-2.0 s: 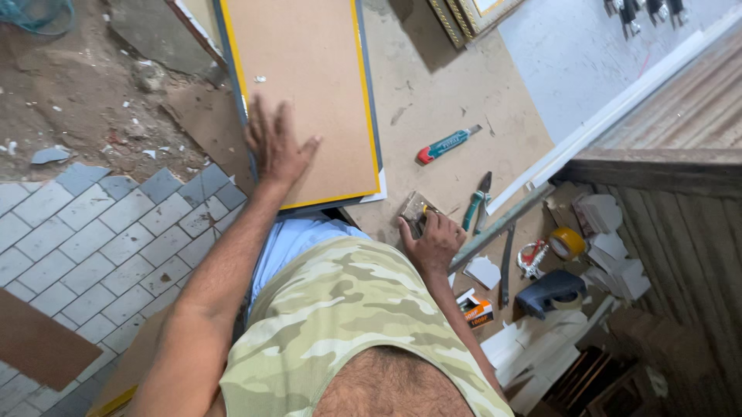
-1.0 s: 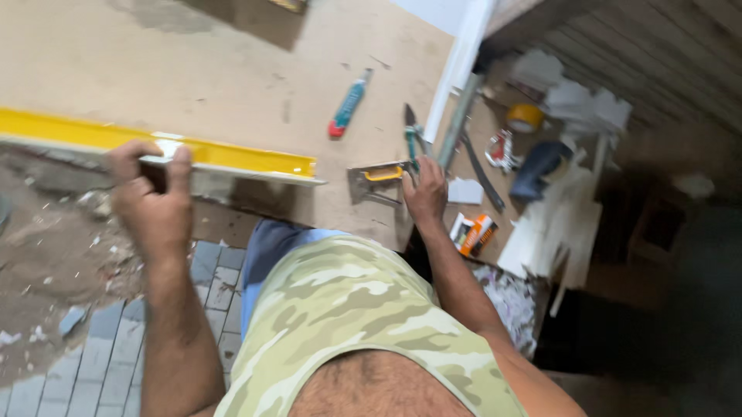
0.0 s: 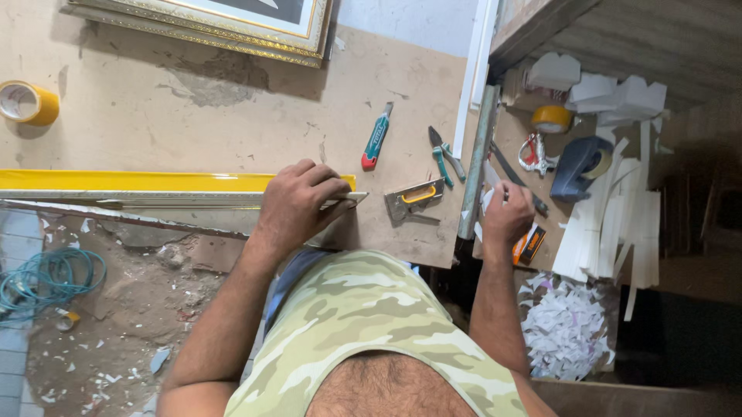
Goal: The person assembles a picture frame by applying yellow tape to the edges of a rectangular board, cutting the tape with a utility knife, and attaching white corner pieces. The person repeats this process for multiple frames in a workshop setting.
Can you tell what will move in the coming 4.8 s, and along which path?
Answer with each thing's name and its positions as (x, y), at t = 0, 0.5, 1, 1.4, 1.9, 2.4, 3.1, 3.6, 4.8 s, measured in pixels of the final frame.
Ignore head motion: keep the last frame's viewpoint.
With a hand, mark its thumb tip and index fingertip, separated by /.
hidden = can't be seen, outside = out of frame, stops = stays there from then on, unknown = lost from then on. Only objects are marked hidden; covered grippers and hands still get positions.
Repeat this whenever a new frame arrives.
picture frame with yellow-taped back and white corners: (174, 188) (190, 188) (203, 185) (180, 192) (161, 212) (210, 209) (226, 199) (213, 196) (217, 200)
black and yellow staple gun: (414, 202) (414, 202) (414, 202) (414, 202) (414, 202) (414, 202) (414, 202) (439, 166) (383, 195)
white paper corner piece: (494, 197) (367, 178) (371, 172) (374, 194) (361, 225) (348, 201) (358, 190) (358, 183) (353, 184)
left hand: (346, 206)/(342, 192) (353, 195)/(344, 162) (357, 183)/(356, 169) (360, 205)/(363, 185) (225, 230)/(217, 194) (257, 236)/(259, 215) (356, 207)/(359, 175) (359, 196)/(357, 179) (353, 194)/(345, 159)
right hand: (500, 188)/(503, 187) (375, 193)/(383, 186) (379, 187)/(389, 178) (373, 195)/(386, 186) (359, 236)/(374, 222) (360, 204)/(359, 199) (371, 198)/(365, 193) (395, 199)/(402, 171) (370, 201)/(390, 200)

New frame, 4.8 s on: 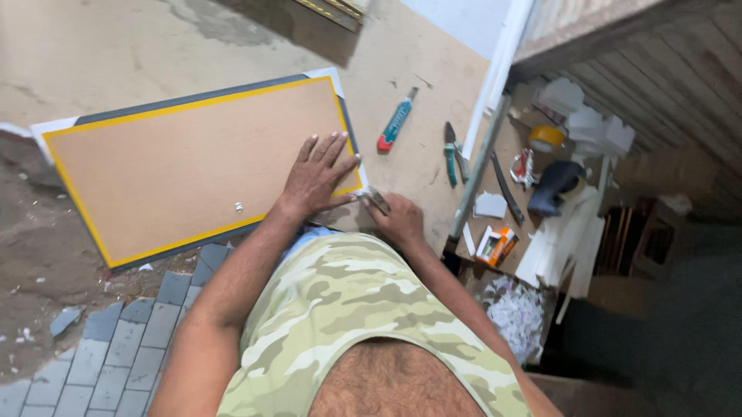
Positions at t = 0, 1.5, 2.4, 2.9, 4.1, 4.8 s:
picture frame with yellow-taped back and white corners: (203, 168) outside (104, 397) (221, 345) (223, 389) (254, 168)
black and yellow staple gun: (376, 202) (366, 238) stops
white paper corner piece: (362, 185) hidden hidden hidden hidden (232, 63)
white paper corner piece: (489, 205) (430, 217) (446, 255) (555, 328) (405, 399) (350, 255)
left hand: (351, 195)/(352, 159) (304, 303)/(275, 286) (374, 286)/(380, 279) (408, 247)/(389, 202) outside (322, 249)/(331, 226)
right hand: (366, 204)/(382, 208) (426, 201)/(444, 194) (460, 226)/(463, 227) (409, 197)/(431, 182) (416, 379)/(422, 339) (366, 248)/(355, 239)

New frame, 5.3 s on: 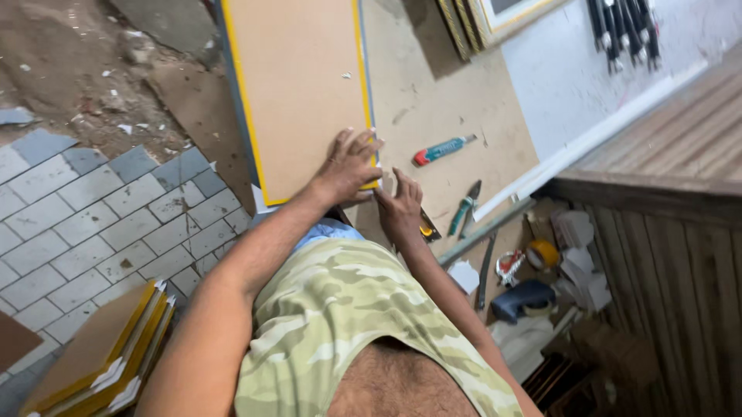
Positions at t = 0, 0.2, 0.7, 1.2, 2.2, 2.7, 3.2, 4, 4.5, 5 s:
picture frame with yellow-taped back and white corners: (299, 93) (289, 93) (286, 93) (296, 90) (348, 150) (227, 217) (205, 265) (85, 353) (37, 352) (26, 362)
black and yellow staple gun: (427, 227) (421, 215) (395, 197) (386, 192) hidden hidden hidden hidden hidden hidden
white paper corner piece: (380, 180) (375, 180) (377, 175) (377, 173) (440, 231) (388, 234) (286, 198) hidden hidden hidden
left hand: (369, 199)/(376, 175) (369, 190)/(372, 173) (370, 187)/(371, 169) (375, 184)/(377, 168) (307, 163)/(295, 141) (177, 236)/(199, 212) (191, 362)/(146, 355) (117, 330)/(127, 337) (73, 339)/(79, 353) (68, 352)/(74, 365)
right hand: (377, 197)/(374, 186) (384, 213)/(395, 184) (396, 208)/(406, 204) (380, 194)/(392, 201) (439, 165)/(422, 161) (341, 144)/(329, 142) (219, 186)/(232, 181) (188, 235)/(173, 219) (297, 216)/(302, 202) (300, 228)/(297, 217)

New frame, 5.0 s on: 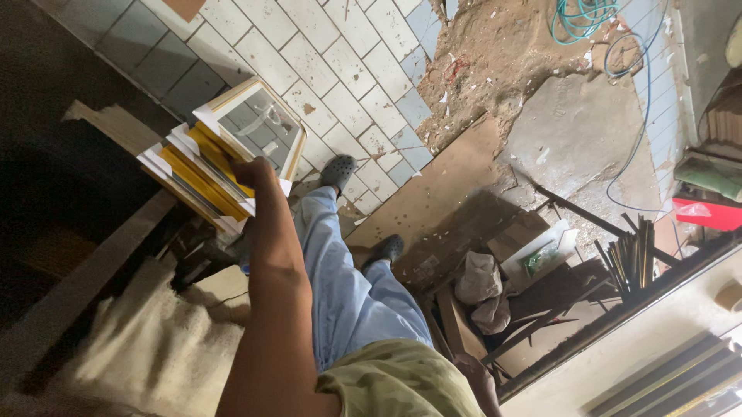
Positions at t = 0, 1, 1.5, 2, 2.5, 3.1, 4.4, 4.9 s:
picture frame with yellow-taped back and white corners: (253, 133) (402, 116) stops
picture frame with sword display and brown back: outside outside outside outside outside outside (702, 348) (703, 313)
yellow tape roll: (730, 297) (730, 297) (730, 297) outside outside outside outside (700, 299)
left hand: (252, 153)/(231, 154) (378, 162)/(367, 139) (575, 176)/(591, 165) (707, 185)/outside (691, 295)/(707, 293) (669, 328)/(674, 328) (633, 264)/(619, 253) (571, 239)/(559, 235)
right hand: (453, 360)/(454, 349) (519, 342)/(530, 342) (502, 326)/(522, 332) (512, 315)/(515, 323) (688, 326)/(713, 346) (686, 353)/(703, 365) (591, 369)/(585, 360) (588, 333)/(591, 338)

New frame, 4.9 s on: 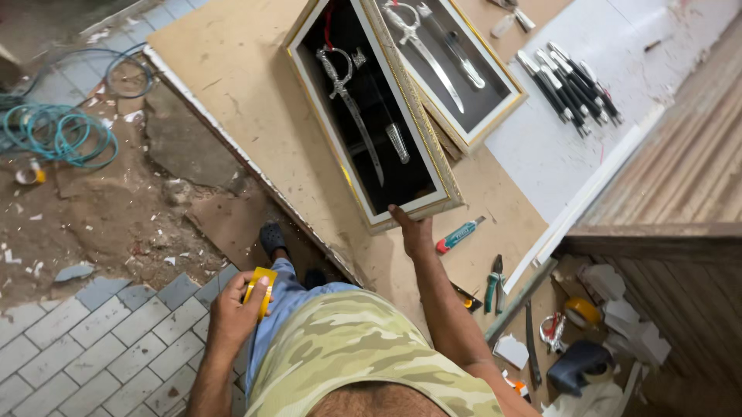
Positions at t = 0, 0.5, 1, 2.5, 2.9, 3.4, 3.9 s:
picture frame with sword display and brown back: (369, 110) (270, 157) (262, 173) (272, 192) stops
yellow tape roll: (260, 291) (227, 316) (224, 309) (261, 303) (271, 297) stops
left hand: (265, 278)/(266, 276) (251, 298)/(252, 297) (249, 293)/(248, 293) (280, 314)/(277, 300) (288, 293)/(283, 295) (287, 286)/(283, 288) (287, 282)/(283, 285)
right hand: (393, 208)/(402, 199) (339, 234)/(330, 210) (337, 241)/(314, 226) (369, 227)/(371, 226) (363, 222)/(367, 221) (365, 220)/(368, 218) (356, 223)/(367, 199)

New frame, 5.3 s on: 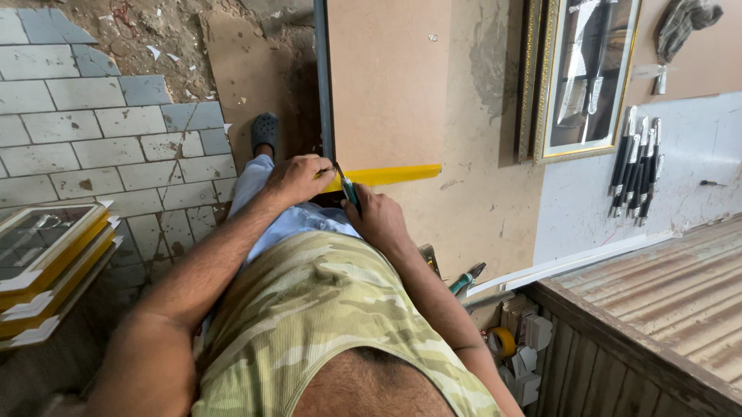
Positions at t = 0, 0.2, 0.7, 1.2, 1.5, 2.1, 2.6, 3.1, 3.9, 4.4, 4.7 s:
picture frame with sword display and brown back: (386, 81) (386, 81) (386, 81) (386, 81) (386, 81) (386, 81) (386, 81) (374, 27) (355, 54) stops
yellow tape roll: (322, 180) (323, 178) (310, 172) (276, 138) (335, 111) (329, 114) (322, 113) (337, 132) (343, 102) (326, 99) outside
teal and red utility knife: (349, 190) (347, 191) (361, 165) (414, 65) stops
left hand: (334, 172)/(331, 168) (335, 170)/(331, 168) (316, 164)/(314, 161) (294, 138)/(282, 121) (354, 162)/(353, 130) (333, 146)/(346, 131) (327, 147)/(345, 122) (355, 170)/(358, 132) (344, 133)/(372, 121) (317, 132)/(349, 116) outside
right hand: (344, 202)/(354, 189) (346, 204)/(356, 193) (366, 179)/(375, 185) (361, 155)/(356, 134) (373, 154)/(360, 135) (389, 155)/(398, 131) (459, 136)/(460, 124) (342, 175)/(402, 159) (353, 129)/(366, 118) (363, 175)/(360, 177) (359, 235)/(357, 237)

